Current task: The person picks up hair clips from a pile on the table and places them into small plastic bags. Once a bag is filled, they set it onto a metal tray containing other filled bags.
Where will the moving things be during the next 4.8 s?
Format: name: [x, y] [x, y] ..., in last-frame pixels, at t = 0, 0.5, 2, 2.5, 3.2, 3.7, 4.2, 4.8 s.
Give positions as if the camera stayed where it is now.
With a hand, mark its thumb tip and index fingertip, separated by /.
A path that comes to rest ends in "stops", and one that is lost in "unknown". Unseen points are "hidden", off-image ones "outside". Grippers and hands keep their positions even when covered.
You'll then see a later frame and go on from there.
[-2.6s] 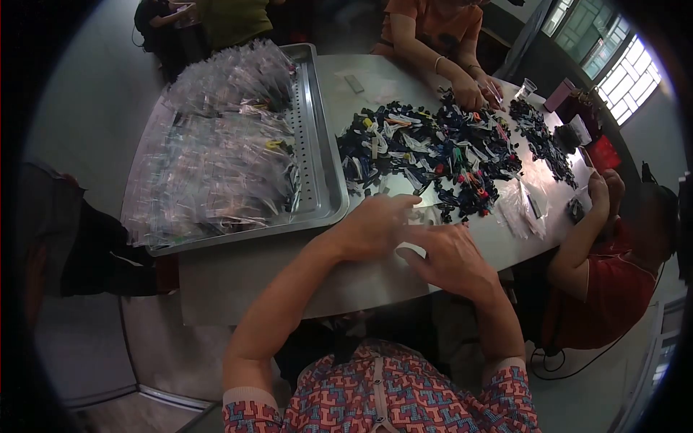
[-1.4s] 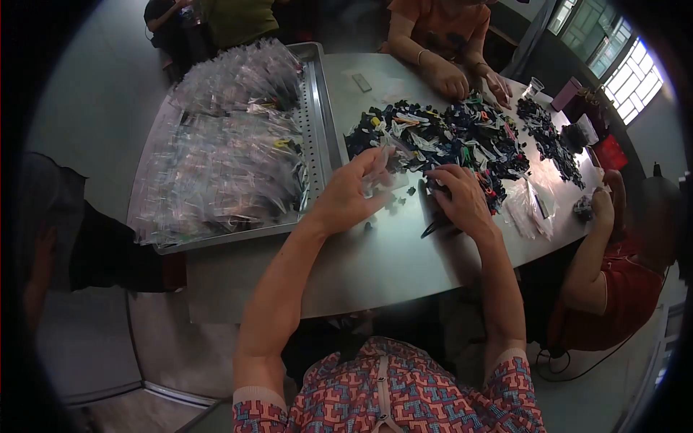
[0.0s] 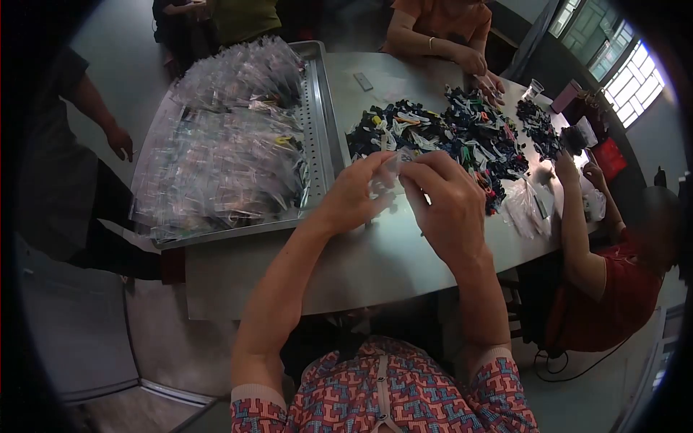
small clear plastic bag: [386, 175] [395, 167] [395, 168] [388, 163] [383, 153] [383, 157] stops
small black claw clip: hidden hidden [422, 171] [407, 161] hidden hidden hidden hidden
right hand: [408, 181]/[407, 170] [426, 168]/[426, 160] [428, 181]/[431, 171] [419, 162]/[419, 156] [406, 142]/[409, 138] [410, 147]/[413, 144] [413, 142]/[410, 139] [426, 153]/[415, 137]

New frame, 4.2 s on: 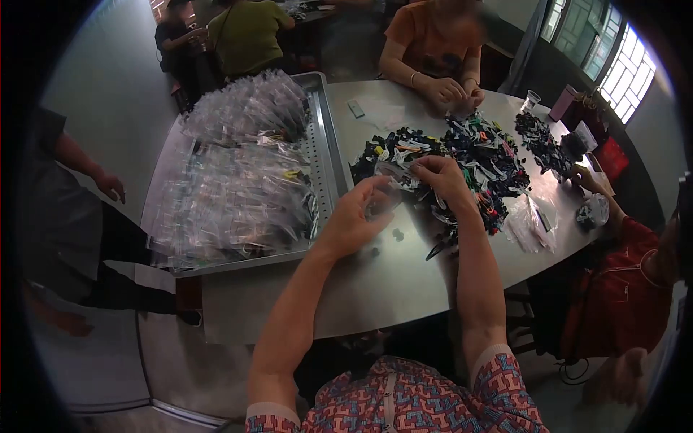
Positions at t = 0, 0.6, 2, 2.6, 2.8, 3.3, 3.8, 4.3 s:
right hand: [414, 170]/[411, 167] [422, 184]/[411, 170] [391, 191]/[399, 181] [415, 190]/[411, 182] [418, 190]/[417, 182] [429, 176]/[420, 164] [406, 179]/[400, 164] [377, 202]/[379, 189]

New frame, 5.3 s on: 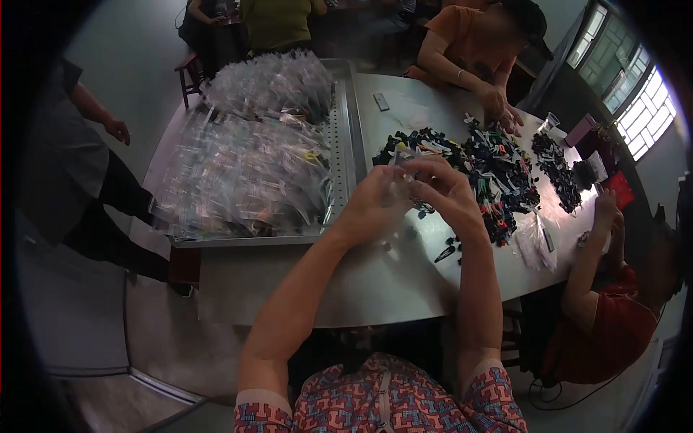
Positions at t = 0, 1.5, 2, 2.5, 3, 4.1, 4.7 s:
small clear plastic bag: [400, 184] [303, 114] hidden hidden hidden hidden hidden
small clear plastic bag: hidden hidden hidden hidden hidden [542, 243] [449, 236]
left hand: [409, 205]/[404, 174] [325, 115]/[317, 110] [412, 122]/[403, 94] [438, 230]/[445, 213] [434, 228]/[442, 211] [436, 227]/[443, 212] [436, 224]/[442, 231]
right hand: [417, 187]/[410, 172] [426, 170]/[410, 169] [427, 167]/[417, 166] [547, 210]/[546, 208] [544, 226]/[546, 224] [559, 217]/[558, 210] [452, 251]/[446, 234]

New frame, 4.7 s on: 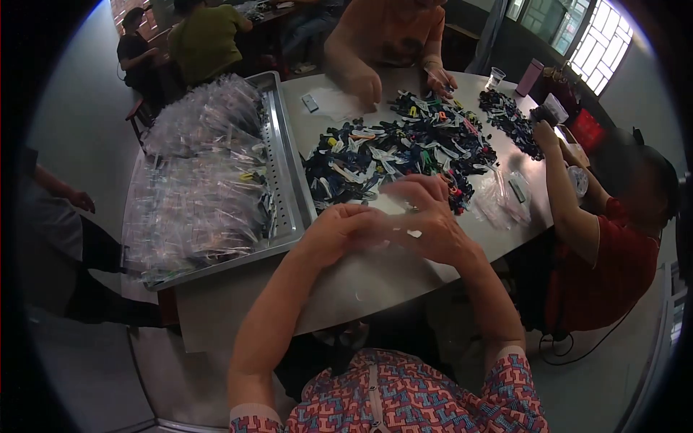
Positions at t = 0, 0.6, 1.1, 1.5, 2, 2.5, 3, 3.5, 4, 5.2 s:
small clear plastic bag: [388, 220] [383, 215] [373, 216] [373, 206] [375, 205] [375, 203] [370, 206] [378, 199] [379, 205] [379, 221]
left hand: [371, 211]/[383, 216] [374, 207]/[379, 197] [384, 227]/[362, 174] [368, 217]/[359, 176] [368, 221]/[358, 179] [363, 217]/[360, 179] [365, 215]/[357, 179] [387, 228]/[361, 182] [371, 222]/[364, 189] [376, 245]/[383, 199]
right hand: [394, 234]/[379, 219] [405, 202]/[402, 199] [375, 214]/[379, 217] [379, 204]/[387, 196] [386, 206]/[385, 198] [385, 206]/[395, 188] [375, 218]/[376, 209] [387, 209]/[389, 203] [398, 221]/[401, 214] [388, 252]/[379, 236]

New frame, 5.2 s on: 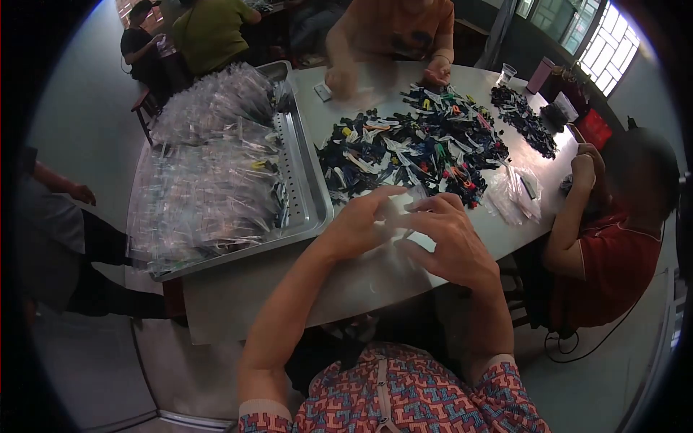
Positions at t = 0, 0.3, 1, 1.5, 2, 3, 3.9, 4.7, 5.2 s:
small clear plastic bag: [396, 212] [397, 196] [396, 193] [398, 196] [399, 198] [400, 194] [396, 193] stops
black snap hair clip: [411, 227] [411, 227] [411, 227] [411, 227] [411, 227] [411, 227] [415, 221] [414, 196] hidden
left hand: [392, 236]/[400, 190] [390, 225]/[392, 189] [385, 221]/[389, 187] [390, 224]/[392, 180] [389, 222]/[394, 177] [388, 220]/[388, 177] stops
right hand: [406, 243]/[398, 227] [457, 197]/[455, 185] [438, 207]/[442, 200] [416, 196]/[421, 190] [410, 198]/[412, 189] [433, 201]/[435, 191] [423, 226]/[428, 218] [421, 197]/[425, 194] [420, 204]/[423, 198]

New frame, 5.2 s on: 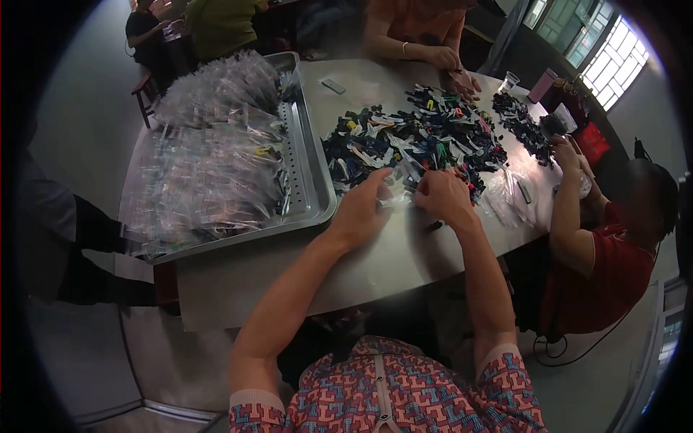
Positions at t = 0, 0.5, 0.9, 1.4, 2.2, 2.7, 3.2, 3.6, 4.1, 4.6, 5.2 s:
small clear plastic bag: [397, 187] [398, 184] [398, 179] [396, 181] [396, 180] [390, 174] [344, 166] [334, 175] [299, 134] [271, 121] hidden
dark hair clip: [419, 195] [414, 180] hidden hidden hidden hidden hidden hidden hidden hidden hidden
left hand: [386, 209]/[387, 171] [387, 210]/[389, 170] [387, 211]/[387, 167] [385, 208]/[386, 170] [391, 211]/[388, 173] [398, 191]/[385, 157] [329, 156]/[331, 151] [319, 166]/[314, 157] [293, 117]/[284, 118] [273, 118]/[272, 106] [475, 379]/[512, 351]
right hand: [420, 200]/[423, 195] [427, 185]/[428, 177] [429, 167]/[430, 162] [421, 184]/[425, 178] [417, 166]/[416, 161] [401, 178]/[400, 173] [367, 148]/[354, 138] [348, 165]/[341, 161] [372, 140]/[364, 138] [362, 153]/[354, 153] [465, 130]/[456, 125]

